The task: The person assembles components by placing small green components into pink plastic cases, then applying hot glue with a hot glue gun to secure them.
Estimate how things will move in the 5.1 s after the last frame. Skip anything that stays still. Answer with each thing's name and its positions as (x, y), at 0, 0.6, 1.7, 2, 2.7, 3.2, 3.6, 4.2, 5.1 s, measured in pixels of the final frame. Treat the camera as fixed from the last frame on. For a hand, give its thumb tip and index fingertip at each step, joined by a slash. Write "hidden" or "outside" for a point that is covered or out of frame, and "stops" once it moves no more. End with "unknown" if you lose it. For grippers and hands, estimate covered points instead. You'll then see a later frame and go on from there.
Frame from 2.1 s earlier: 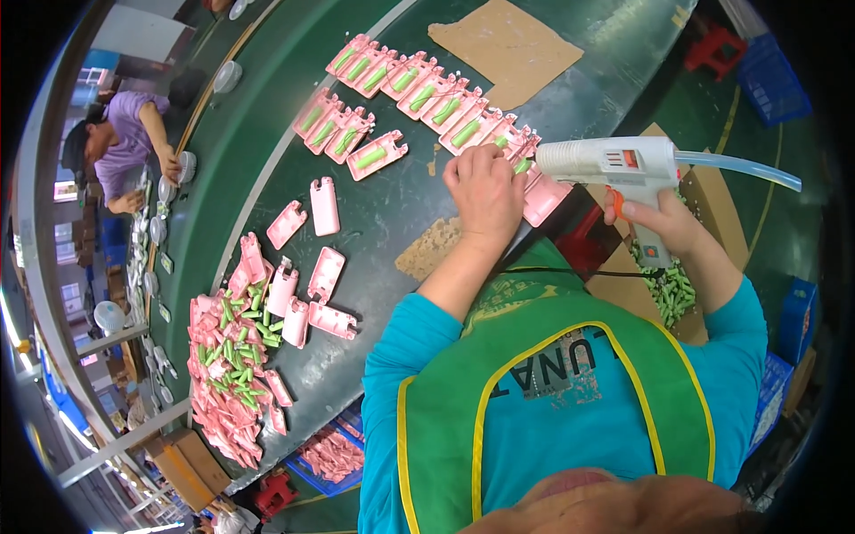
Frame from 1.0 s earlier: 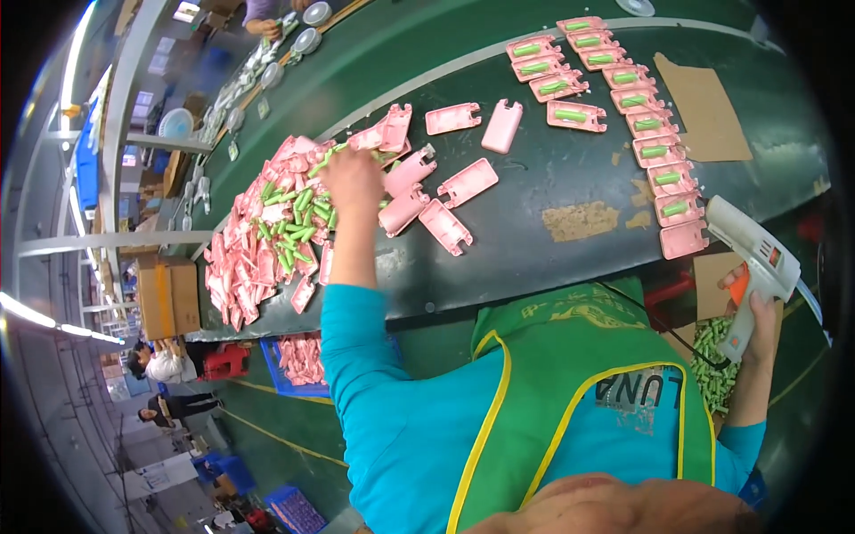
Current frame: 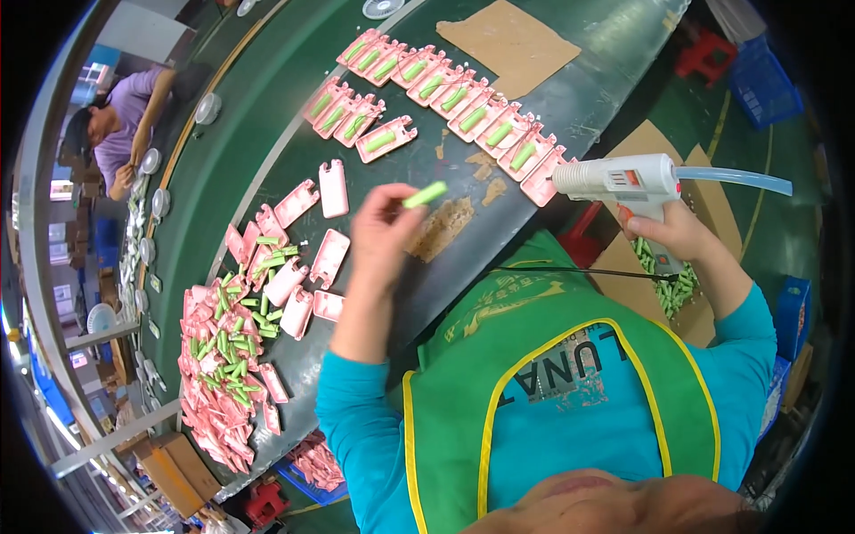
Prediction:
white hot glue gun: (628, 180) (642, 175) (637, 180) (651, 170) (622, 141) (612, 131) (605, 128) (605, 125) (609, 133)
green battery: (425, 195) (546, 176) (544, 173) (543, 181) stops
pink case with green battery: (325, 101) (325, 101) (325, 101) (325, 101) (325, 101) (316, 96) (336, 83) (325, 84) (325, 84)
pink case with green battery: (337, 113) (337, 113) (337, 113) (337, 113) (337, 113) (337, 113) (353, 95) (345, 91) (341, 93)
pink case with green battery: (358, 121) (358, 121) (358, 121) (358, 121) (358, 121) (358, 121) (367, 109) (364, 101) (358, 99)
pink plastic case: (333, 188) (333, 188) (333, 188) (333, 188) (333, 188) (333, 188) (333, 188) (333, 188) (346, 160)
left hand: (420, 209)/(412, 194) (539, 189)/(535, 175) (536, 189)/(528, 188) (450, 181)/(441, 163) (384, 157)/(374, 156) (308, 109)/(294, 112) (313, 85)/(318, 86) (406, 150)/(375, 99) (350, 192)/(327, 172)
right hand: (632, 227)/(620, 200) (648, 219)/(630, 194) (640, 225)/(628, 201) (660, 215)/(635, 190) (633, 184)/(604, 168) (621, 171)/(592, 159) (617, 165)/(589, 155) (616, 166)/(586, 152) (620, 174)/(591, 159)

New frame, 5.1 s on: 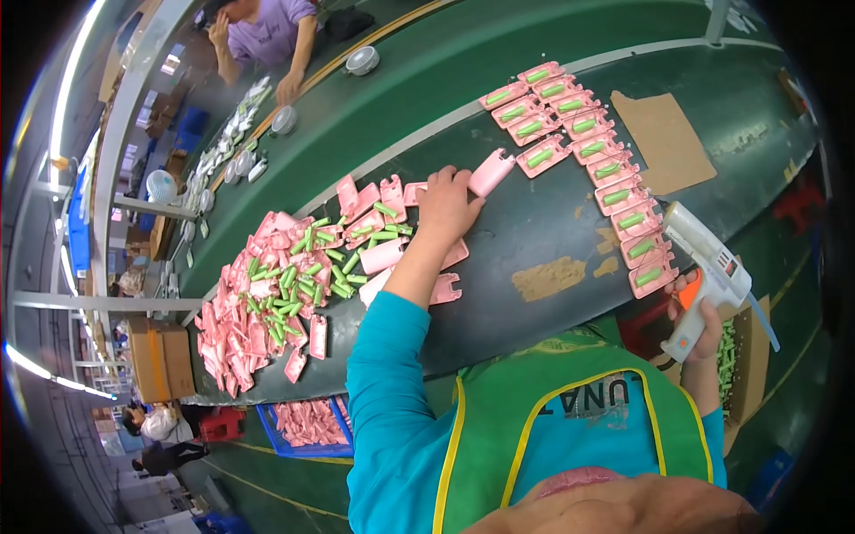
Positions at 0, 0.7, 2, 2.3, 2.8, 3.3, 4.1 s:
white hot glue gun: (713, 260) (721, 269) (690, 273) (695, 273) (694, 269) (695, 265) (695, 256)
pink plastic case: (492, 172) (507, 186) (508, 180) (471, 184) (484, 194) (571, 252) (569, 194)
pink plastic case: (417, 194) (455, 181) (457, 183) (461, 173) (464, 177) (563, 220) (560, 167)
left hand: (480, 202)/(468, 174) (444, 198)/(441, 180) (488, 204)/(491, 179) (455, 197)/(451, 190) (465, 197)/(459, 187) (552, 240)/(557, 234) (554, 187)/(560, 182)
right hand: (707, 298)/(689, 275) (709, 306)/(695, 275) (673, 311)/(671, 280) (678, 310)/(675, 279) (677, 309)/(675, 276) (678, 304)/(674, 270) (680, 297)/(673, 267)

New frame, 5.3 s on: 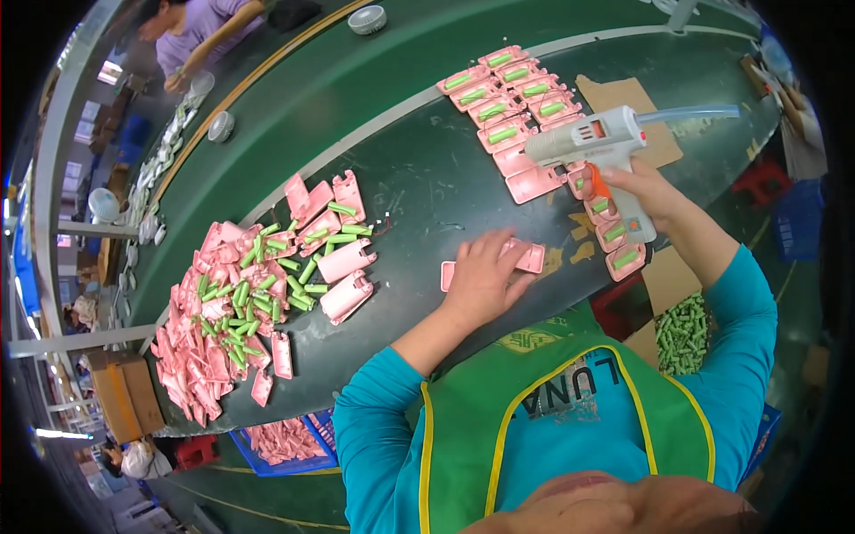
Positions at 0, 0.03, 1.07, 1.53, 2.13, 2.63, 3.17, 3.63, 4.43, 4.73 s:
white hot glue gun: (597, 136) (595, 137) (592, 144) (580, 147) (599, 144) (605, 139) (605, 140) (595, 134) (598, 135) (600, 145)
pink plastic case: (522, 255) (525, 254) (515, 249) (498, 275) (501, 267) (565, 247) (562, 230) stops
pink plastic case: (453, 275) (454, 272) (450, 294) (435, 308) (453, 262) (545, 220) (544, 206) stops
left hand: (517, 280)/(522, 253) (517, 277)/(522, 251) (511, 301)/(510, 268) (477, 300)/(490, 290) (470, 281)/(460, 270) (548, 242)/(548, 235) (496, 224)/(495, 211) (460, 225)/(456, 224) (334, 211)/(334, 207) (359, 204)/(355, 192)
right hand: (605, 168)/(588, 166) (602, 170)/(587, 169) (596, 179)/(582, 174) (588, 187)/(578, 187) (601, 182)/(584, 173) (608, 178)/(590, 172) (614, 177)/(595, 166) (606, 172)/(588, 161) (608, 174)/(591, 161) (608, 184)/(591, 171)

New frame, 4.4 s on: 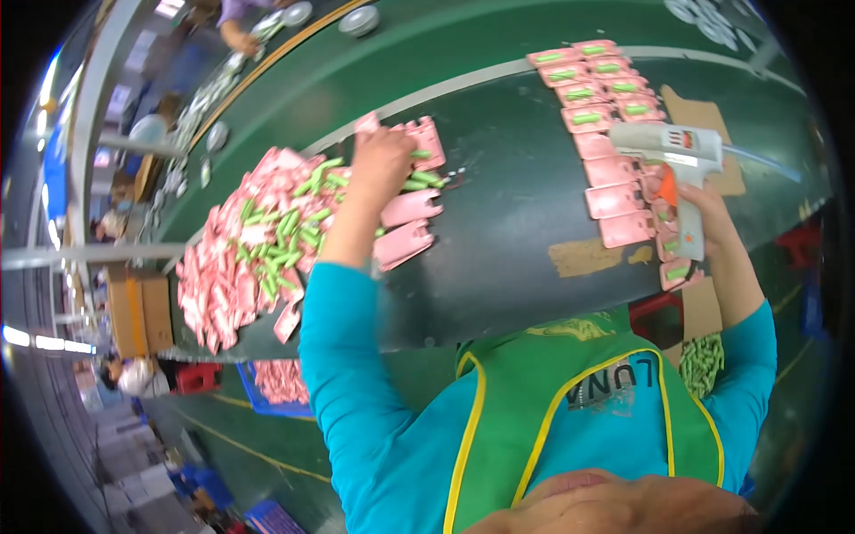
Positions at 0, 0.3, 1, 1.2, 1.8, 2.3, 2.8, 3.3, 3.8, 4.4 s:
white hot glue gun: (676, 146) (677, 155) (683, 160) (688, 164) (680, 166) (680, 161) (682, 157) (674, 184) (684, 189) (693, 191)
green battery: hidden (449, 145) (589, 136) (594, 147) (599, 143) stops
green battery: hidden (446, 171) (531, 160) (531, 160) (531, 160) (531, 160) (524, 159) (518, 157) (569, 154) (611, 170)
left hand: (405, 157)/(406, 153) (438, 152)/(436, 140) (588, 145)/(579, 133) (589, 154)/(585, 142) (590, 149)/(585, 143) (590, 151)/(586, 143) (581, 148)/(577, 136) (515, 166)/(507, 154) (570, 162)/(565, 145) (609, 179)/(602, 168)
right hand: (680, 185)/(664, 169) (678, 195)/(663, 178) (681, 196)/(669, 178) (686, 201)/(674, 179) (676, 201)/(666, 183) (675, 195)/(667, 181) (678, 195)/(668, 179) (671, 225)/(659, 210) (677, 225)/(672, 218) (694, 229)/(683, 200)

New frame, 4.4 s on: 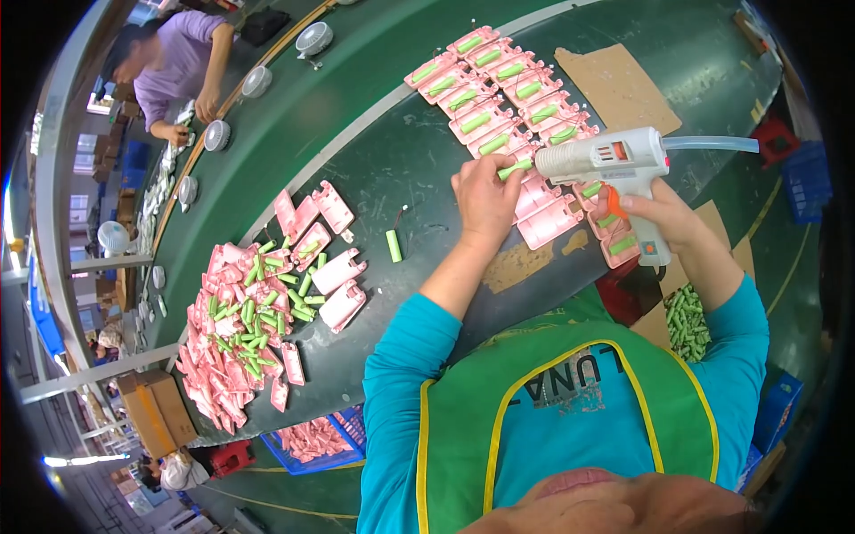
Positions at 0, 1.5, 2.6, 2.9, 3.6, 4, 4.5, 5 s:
white hot glue gun: (613, 156) (618, 165) (608, 159) (621, 164) (603, 201) (612, 193) (620, 191) (620, 187)
green battery: (393, 246) (393, 246) (393, 246) (386, 254) (436, 256) (509, 226) (524, 202) (525, 199)
left hand: (520, 175)/(509, 167) (514, 177)/(506, 170) (506, 178)/(493, 163) (408, 235)/(393, 228) (454, 248)/(446, 236) (518, 224)/(510, 212) (527, 210)/(517, 202) (527, 208)/(519, 204)
right hand: (623, 200)/(607, 167) (624, 210)/(607, 181) (616, 203)/(605, 175) (629, 213)/(610, 181) (608, 248)/(602, 234) (616, 242)/(608, 226) (627, 235)/(610, 212) (625, 230)/(612, 216)

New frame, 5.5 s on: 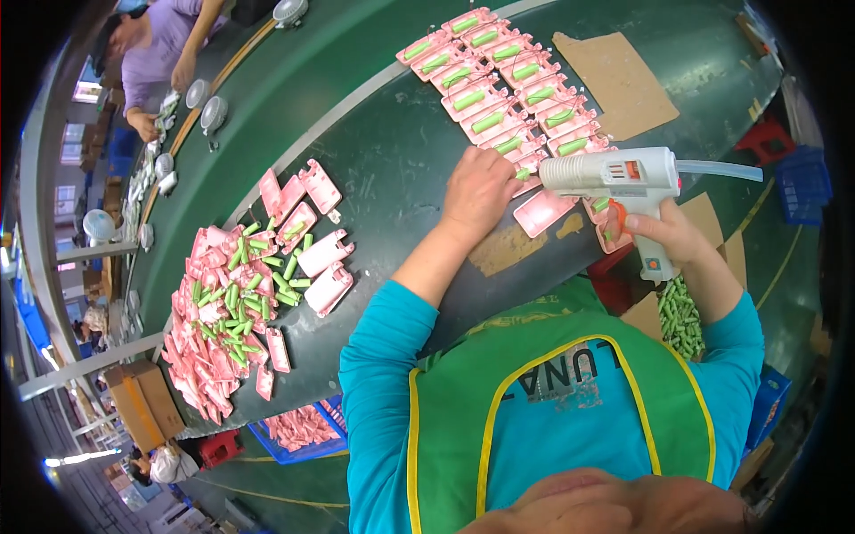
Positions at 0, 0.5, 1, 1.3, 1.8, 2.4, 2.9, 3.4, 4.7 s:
white hot glue gun: (623, 174) (639, 152) (656, 159) (644, 189) (616, 209) (633, 195) (636, 205) (639, 204) (638, 192)
pink plastic case: (329, 288) (329, 288) (329, 288) (329, 288) (329, 288) (332, 283) (439, 268) (392, 238) (386, 237)
pink plastic case: hidden hidden hidden hidden hidden (339, 290) (445, 275) (440, 277) (424, 242)
left hand: (516, 184)/(509, 180) (524, 183)/(516, 173) (530, 226)/(521, 210) (528, 233)/(519, 204) (504, 224)/(497, 206) (348, 290)/(325, 272) (450, 273)/(431, 243) (398, 242)/(396, 224) (434, 268)/(422, 264)
right hand: (629, 220)/(610, 196) (647, 196)/(615, 181) (662, 208)/(629, 185) (650, 238)/(625, 209) (618, 255)/(605, 232) (645, 244)/(624, 217) (641, 254)/(614, 231) (640, 251)/(615, 228) (640, 242)/(614, 219)

